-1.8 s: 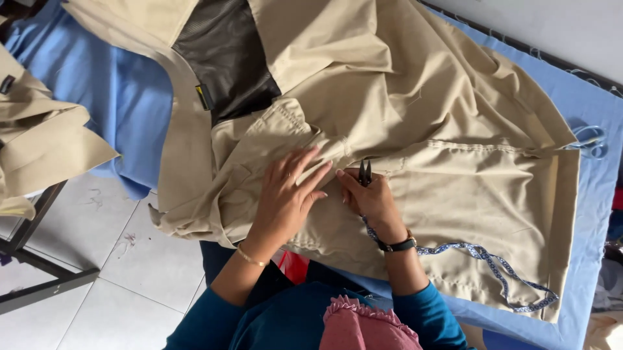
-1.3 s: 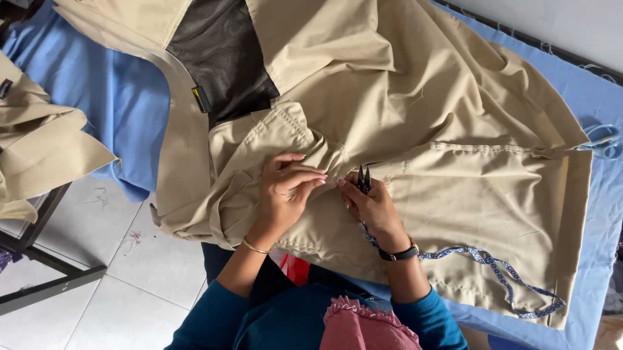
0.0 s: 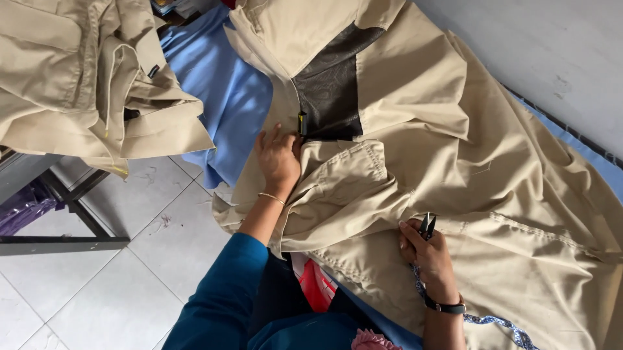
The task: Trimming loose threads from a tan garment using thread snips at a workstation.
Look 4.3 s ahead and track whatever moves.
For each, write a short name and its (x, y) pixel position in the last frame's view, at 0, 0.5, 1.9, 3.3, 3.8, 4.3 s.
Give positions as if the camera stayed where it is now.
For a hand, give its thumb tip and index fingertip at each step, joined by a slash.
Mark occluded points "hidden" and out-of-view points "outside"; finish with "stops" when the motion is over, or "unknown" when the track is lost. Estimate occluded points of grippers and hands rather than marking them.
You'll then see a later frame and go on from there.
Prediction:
tan garment with dark mesh lining: (428, 180) (431, 179) (431, 179) (428, 179) (427, 177) (416, 169)
black thread snips with blue patterned cord: (426, 228) (427, 227) (428, 228) (427, 229) (363, 206) (310, 145)
left hand: (300, 140)/(298, 140) (282, 134)/(281, 135) (286, 145)/(295, 146) (284, 133)/(287, 133) stops
right hand: (403, 223)/(407, 244) (404, 223)/(407, 242) (404, 225)/(406, 241) (404, 225)/(404, 239) (361, 213)/(361, 200) (300, 148)/(311, 140)

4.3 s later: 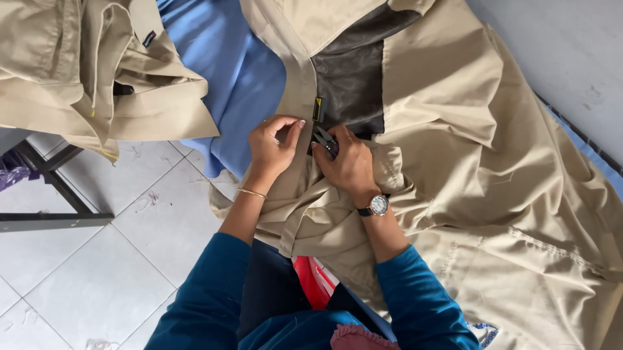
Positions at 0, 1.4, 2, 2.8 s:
right hand: (316, 144)/(328, 137) (326, 135)/(336, 130) (321, 136)/(341, 129) (323, 142)/(338, 134)

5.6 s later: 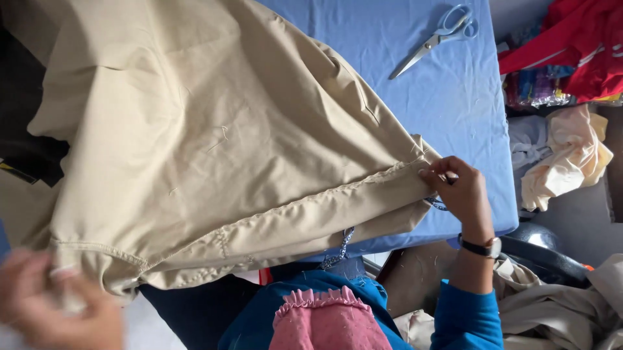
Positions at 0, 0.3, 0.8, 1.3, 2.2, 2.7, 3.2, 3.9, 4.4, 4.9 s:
black thread snips with blue patterned cord: (447, 178) (407, 194) (412, 182) (409, 179) (365, 188) (365, 189) (372, 191) (390, 177) (384, 186) (375, 179)
right hand: (425, 171)/(435, 175) (381, 190)/(392, 172) (378, 201)/(400, 154) (376, 198)/(399, 152) (355, 192)/(367, 194) (356, 195)/(367, 193) (366, 188)/(371, 191) (385, 181)/(384, 192) (372, 190)/(378, 187) (365, 180)/(375, 177)

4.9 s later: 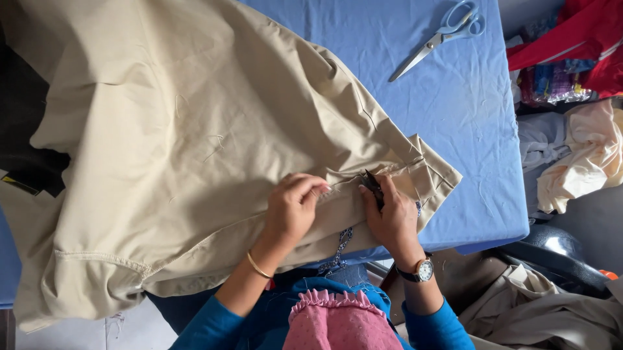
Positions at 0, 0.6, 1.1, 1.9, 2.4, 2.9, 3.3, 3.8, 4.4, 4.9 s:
tan garment with dark mesh lining: (204, 154) (203, 155) (209, 156) (209, 156) (209, 156) (209, 156) (209, 156) (210, 151) (218, 153) (229, 149)
black thread snips with blue patterned cord: (373, 187) (371, 187) (405, 220) (407, 208) (409, 200) (402, 197) (416, 214) (398, 211) (381, 203) (466, 176)
left hand: (325, 183)/(325, 185) (326, 187)/(324, 190) (276, 177)/(277, 188) (295, 183)/(293, 184) (225, 276)/(227, 308) (200, 341)/(211, 320) (360, 235)/(368, 217) (369, 193)/(370, 192) (365, 193)/(366, 194) (413, 233)/(410, 219)
right hand: (363, 188)/(374, 185) (361, 190)/(373, 183) (391, 217)/(396, 229) outside (395, 195)/(389, 201) (382, 198)/(386, 205) (396, 216)/(399, 222) (387, 206)/(385, 202) (373, 204)/(382, 207) (443, 164)/(445, 143)

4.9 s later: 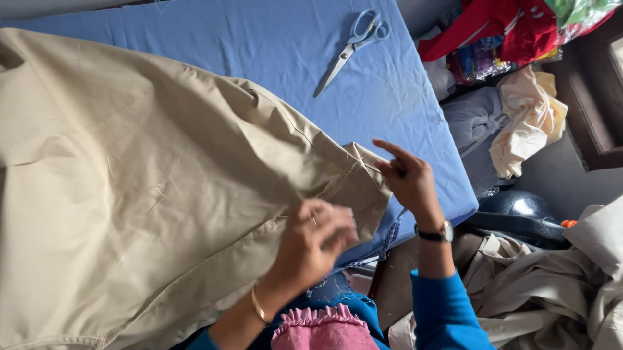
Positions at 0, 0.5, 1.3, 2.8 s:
black thread snips with blue patterned cord: (400, 169) (390, 167) (366, 189) (365, 165)
left hand: (357, 236)/(351, 224) (350, 183)/(344, 147) (337, 168)/(335, 170) (341, 165)/(343, 161)
right hand: (377, 163)/(374, 143) (368, 164)/(366, 162) (358, 191)/(357, 189) (348, 159)/(344, 167)

